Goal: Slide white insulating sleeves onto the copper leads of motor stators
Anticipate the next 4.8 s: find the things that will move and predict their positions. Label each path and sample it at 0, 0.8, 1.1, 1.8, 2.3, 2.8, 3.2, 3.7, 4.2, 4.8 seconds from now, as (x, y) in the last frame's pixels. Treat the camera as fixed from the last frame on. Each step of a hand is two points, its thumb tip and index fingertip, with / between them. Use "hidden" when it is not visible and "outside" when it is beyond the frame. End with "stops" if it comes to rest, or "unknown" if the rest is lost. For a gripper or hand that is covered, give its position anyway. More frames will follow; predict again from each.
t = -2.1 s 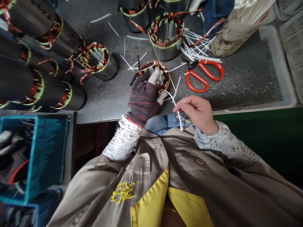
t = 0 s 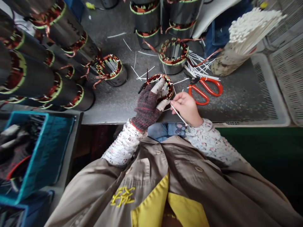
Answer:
red-handled scissors: (202, 87) (202, 87) (202, 87) (202, 87) (202, 87) (202, 87) (202, 87) (203, 89) (186, 94) (190, 106)
thin white sleeve: (178, 113) (172, 101) (170, 97) (169, 100) (171, 102) (179, 101) (174, 92) hidden hidden (160, 93)
right hand: (168, 102)/(176, 101) (174, 101)/(173, 108) (171, 97)/(176, 107) (171, 101)/(175, 109) (172, 101)/(177, 110) (187, 89)/(195, 102) (177, 93)/(180, 90) (208, 92)/(203, 78) (183, 89)/(179, 78) (186, 105)/(181, 97)

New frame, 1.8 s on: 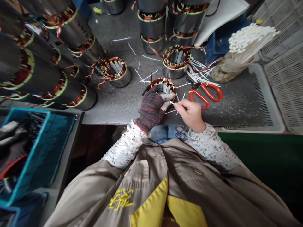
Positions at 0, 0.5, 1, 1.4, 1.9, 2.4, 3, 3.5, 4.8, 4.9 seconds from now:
motor stator with copper windings: (162, 92) (163, 95) (163, 94) (163, 94) (163, 94) (161, 97) (162, 95) (160, 98) (104, 55) (104, 55)
motor stator with copper windings: (177, 61) (177, 61) (177, 61) (177, 61) (177, 61) (177, 61) (177, 61) (177, 61) (176, 60) (174, 67)
red-handled scissors: (203, 92) (203, 92) (203, 92) (203, 92) (204, 93) (188, 98) (191, 109) (200, 104) (209, 91) (209, 91)
thin white sleeve: (172, 103) (175, 104) (182, 104) (177, 95) hidden hidden (164, 95) hidden hidden hidden
right hand: (174, 104)/(177, 112) (176, 104)/(180, 113) (191, 92)/(198, 105) (180, 97)/(182, 94) (209, 97)/(204, 84) (186, 93)/(182, 82) (188, 108)/(183, 100) (195, 104)/(199, 91) (199, 88)/(194, 90) (230, 67)/(227, 67)

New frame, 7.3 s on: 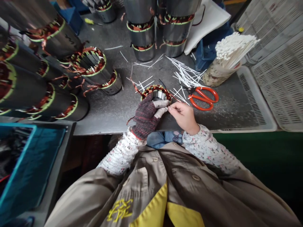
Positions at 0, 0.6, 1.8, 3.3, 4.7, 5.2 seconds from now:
thin white sleeve: hidden hidden hidden (190, 107) (168, 111) (165, 111)
left hand: (166, 109)/(168, 105) (166, 111)/(171, 107) (154, 113)/(158, 106) (166, 113)/(164, 106) (165, 109)/(167, 105) (164, 111)/(167, 108)
right hand: (168, 107)/(171, 114) (167, 111)/(171, 119) (160, 115)/(162, 111) (192, 117)/(189, 119) (171, 112)/(168, 116) (168, 113)/(172, 121)

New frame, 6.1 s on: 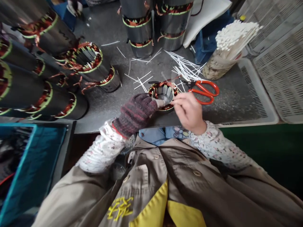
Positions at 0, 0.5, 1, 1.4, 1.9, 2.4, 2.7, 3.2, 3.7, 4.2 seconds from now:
motor stator with copper windings: (163, 96) (166, 95) (159, 94) stops
thin white sleeve: hidden hidden (202, 77) (176, 112) (170, 103) (175, 114) (176, 103) (169, 103) (169, 103) (170, 106)
left hand: (158, 108)/(164, 103) (162, 113)/(167, 109) (168, 108)/(164, 104) (168, 107)/(166, 91) (165, 106)/(160, 86) (167, 107)/(160, 85) (165, 103)/(165, 91) (167, 103)/(168, 100) stops
right hand: (174, 104)/(169, 104) (223, 55)/(224, 58) (205, 98)/(201, 99) (187, 119)/(185, 126) (172, 103)/(170, 109) (168, 105)/(173, 106) (175, 102)/(170, 106) (171, 103)/(172, 111) (170, 103)/(174, 108) (170, 107)/(171, 114)

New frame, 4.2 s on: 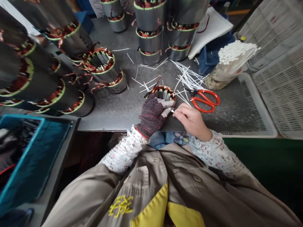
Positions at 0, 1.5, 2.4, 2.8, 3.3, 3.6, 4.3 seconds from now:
red-handled scissors: (203, 99) (203, 99) (203, 99) (198, 100) (203, 99) (188, 100) (190, 112)
thin white sleeve: (173, 111) (172, 109) (160, 87) (160, 95) (159, 103) (160, 104) (162, 104)
left hand: (170, 108)/(172, 104) (169, 109)/(172, 106) (172, 113)/(167, 110) (167, 115)/(161, 105) (162, 119)/(156, 109) unknown
right hand: (173, 111)/(173, 119) (170, 107)/(176, 113) (177, 78)/(175, 93) (202, 100)/(198, 92) (204, 101)/(202, 90) (183, 102)/(180, 89) (183, 112)/(179, 107)

